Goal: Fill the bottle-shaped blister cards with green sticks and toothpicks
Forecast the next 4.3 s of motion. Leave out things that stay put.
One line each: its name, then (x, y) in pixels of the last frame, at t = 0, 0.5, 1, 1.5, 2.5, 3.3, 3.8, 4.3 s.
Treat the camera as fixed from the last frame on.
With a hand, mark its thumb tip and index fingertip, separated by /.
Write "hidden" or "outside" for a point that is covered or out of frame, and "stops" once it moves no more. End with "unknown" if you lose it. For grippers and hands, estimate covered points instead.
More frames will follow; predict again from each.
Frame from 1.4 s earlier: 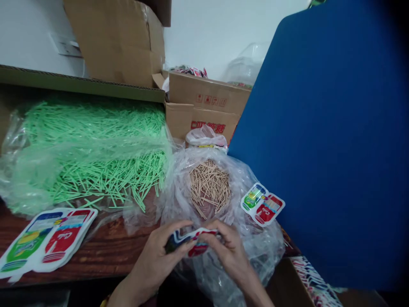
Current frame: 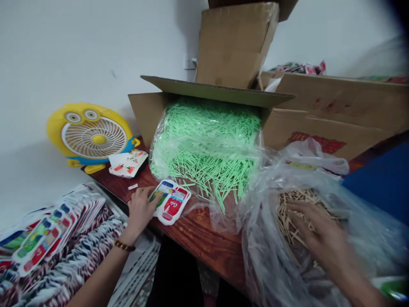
bottle-shaped green and red cola card: (169, 201) (169, 199) (161, 192) (173, 211) (206, 254) (209, 264) (208, 267) (207, 274)
left hand: (160, 193)/(157, 189) (161, 190)/(158, 189) (158, 186)/(154, 190) (168, 204)/(170, 201) (198, 242)/(202, 241) (201, 247)/(206, 247) (203, 251)/(206, 248) (202, 252)/(203, 256)
right hand: (291, 216)/(286, 212) (231, 173)/(230, 174) (215, 171)/(212, 169) (214, 171)/(211, 170) (223, 184)/(221, 186) (225, 198)/(223, 198) (224, 200)/(222, 200) (232, 187)/(230, 189)

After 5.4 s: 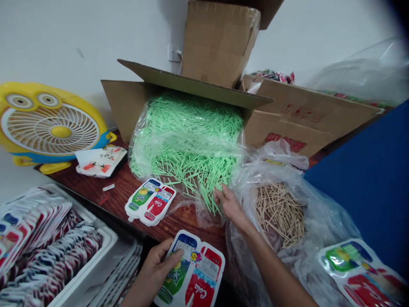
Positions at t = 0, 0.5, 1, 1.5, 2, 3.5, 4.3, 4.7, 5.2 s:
bottle-shaped green and red cola card: (191, 272) (192, 275) (191, 276) (198, 279) (204, 284) (205, 265) (205, 250) (209, 251) (210, 258)
small bunch of green sticks: (213, 201) (215, 205) (217, 209) (218, 213) (224, 220) (203, 244) (201, 234) (204, 235) (204, 239)
left hand: (187, 250)/(188, 253) (187, 252)/(187, 256) (188, 253)/(189, 253) (193, 253)/(189, 258) (201, 253)/(195, 271) (201, 231)/(203, 241) (206, 247)/(207, 237) (210, 247)/(209, 238) (207, 247)/(209, 248)
right hand: (216, 191)/(212, 192) (221, 209)/(212, 207) unknown

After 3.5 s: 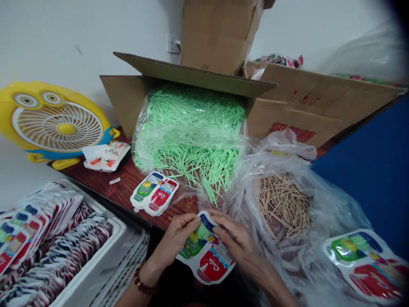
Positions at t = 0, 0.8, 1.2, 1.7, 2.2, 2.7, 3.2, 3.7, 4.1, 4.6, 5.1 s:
bottle-shaped green and red cola card: (206, 250) (205, 237) (210, 238) (211, 244) (213, 246) (215, 250) (214, 265) (226, 266) (238, 268) (232, 265) (228, 264)
small bunch of green sticks: (203, 231) (202, 222) (205, 224) (205, 227) (206, 230) (206, 233) hidden hidden hidden hidden hidden
left hand: (202, 220)/(205, 229) (207, 234)/(208, 225) (211, 235)/(210, 227) (208, 235)/(210, 235) (212, 242)/(214, 235) (214, 243)/(214, 239) (224, 250)/(217, 237) (229, 254)/(225, 255) (245, 260)/(235, 265) (241, 258)/(231, 264) (235, 256)/(224, 262)
right hand: (217, 230)/(206, 218) (217, 217)/(212, 214) (215, 226)/(214, 225) (217, 227)/(219, 230) (219, 230)/(222, 236) (223, 231)/(224, 236) (224, 241)/(225, 242) (235, 244)/(235, 252) (275, 223)/(273, 229) (285, 224)/(280, 222) (273, 204)/(272, 209)

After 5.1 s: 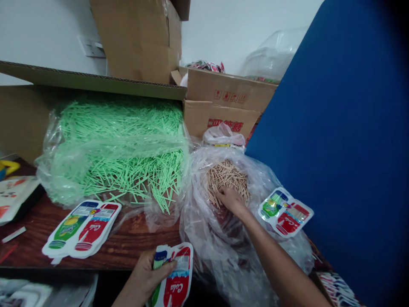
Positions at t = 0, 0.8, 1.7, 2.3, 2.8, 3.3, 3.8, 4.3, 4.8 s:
bottle-shaped green and red cola card: (173, 275) (164, 275) (166, 278) (175, 284) (172, 289) (166, 280) (165, 272) (166, 266) (161, 263)
small bunch of wooden toothpicks: hidden (222, 198) (222, 202) (220, 210) (184, 233) (183, 237) (169, 261) (173, 248) (170, 247)
left hand: (178, 263)/(170, 274) (169, 260)/(163, 271) (174, 261)/(166, 273) (179, 266)/(177, 275) (173, 270)/(174, 271) (169, 262)/(171, 259) (168, 256)/(171, 255) (165, 250)/(162, 249) (157, 245)/(156, 245)
right hand: (219, 194)/(220, 198) (219, 190)/(219, 199) (220, 201)/(217, 204) (218, 208)/(218, 204) (184, 226)/(181, 227) (178, 241)/(172, 238) (174, 252)/(164, 234) (170, 258)/(169, 244) (162, 264)/(161, 251)

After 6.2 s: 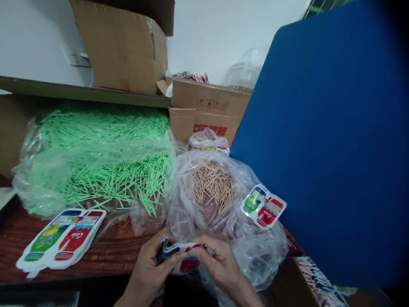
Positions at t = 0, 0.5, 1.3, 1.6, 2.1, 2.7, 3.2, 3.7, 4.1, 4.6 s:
bottle-shaped green and red cola card: (185, 256) (265, 206) (262, 208) stops
bottle-shaped green and red cola card: (63, 238) (63, 238) (63, 238) (63, 238) (63, 238) (57, 238) (55, 240) (52, 241) (56, 240) (56, 237)
left hand: (180, 248)/(174, 250) (144, 230)/(145, 224) (47, 239)/(48, 236) (58, 230)/(50, 225) (58, 230)/(52, 226) (52, 228)/(50, 228) unknown
right hand: (194, 248)/(189, 245) (273, 195)/(274, 195) unknown

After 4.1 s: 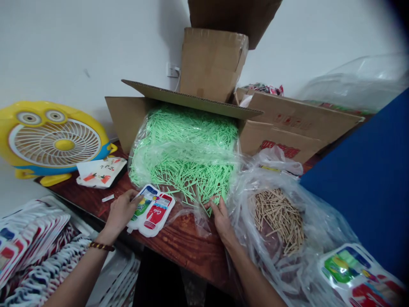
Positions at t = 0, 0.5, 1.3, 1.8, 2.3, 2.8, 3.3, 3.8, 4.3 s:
bottle-shaped green and red cola card: (151, 210) (152, 208) (179, 233) (203, 281) (206, 290) (214, 296) (215, 291) (222, 285) (221, 274)
small bunch of green sticks: (213, 203) (212, 204) (216, 211) (219, 218) (224, 227) (230, 240) (209, 255) (213, 255) (212, 250)
left hand: (141, 197)/(141, 199) (142, 192)/(142, 191) (171, 213)/(167, 212) (199, 247)/(192, 256) (198, 253)/(191, 270) (204, 255)/(197, 272) (206, 246)/(206, 259) (209, 245)/(211, 252) (210, 248)/(212, 248)
right hand: (213, 202)/(209, 199) (209, 205)/(206, 206) (213, 210)/(211, 210) unknown

